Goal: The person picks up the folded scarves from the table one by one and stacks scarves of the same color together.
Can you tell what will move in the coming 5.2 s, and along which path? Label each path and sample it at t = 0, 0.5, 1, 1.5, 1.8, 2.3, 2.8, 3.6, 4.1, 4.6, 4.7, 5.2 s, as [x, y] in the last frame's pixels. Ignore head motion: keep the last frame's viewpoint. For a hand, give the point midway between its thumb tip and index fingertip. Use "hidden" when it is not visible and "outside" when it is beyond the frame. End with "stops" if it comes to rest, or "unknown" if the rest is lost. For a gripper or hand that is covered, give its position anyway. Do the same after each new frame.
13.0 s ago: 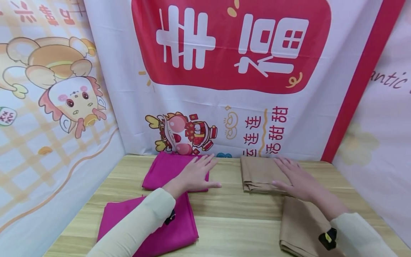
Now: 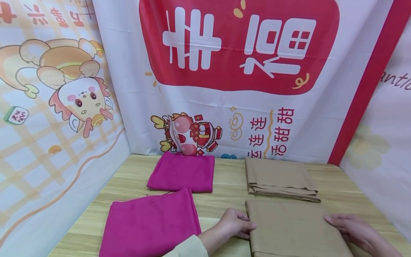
left hand: [252, 226] [250, 224] [246, 218] [245, 202] [246, 189] [245, 176] [244, 172] [245, 173] [245, 174] [246, 175] [246, 175] [249, 177]

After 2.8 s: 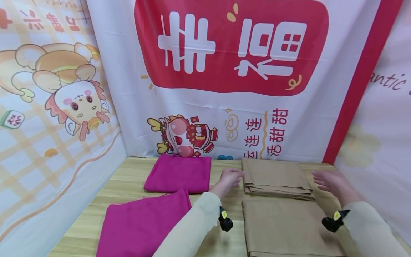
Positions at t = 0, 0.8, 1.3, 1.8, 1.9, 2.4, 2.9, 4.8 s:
left hand: [240, 172] [241, 173] [241, 174] [242, 175] [242, 175] [245, 177] [247, 179] [247, 171]

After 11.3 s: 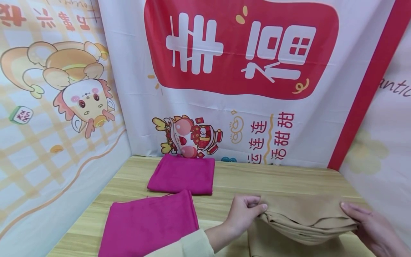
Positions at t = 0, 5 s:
folded tan scarf with layered edges: [306, 216] [297, 229]
left hand: [263, 202] [253, 238]
right hand: [336, 205] [344, 221]

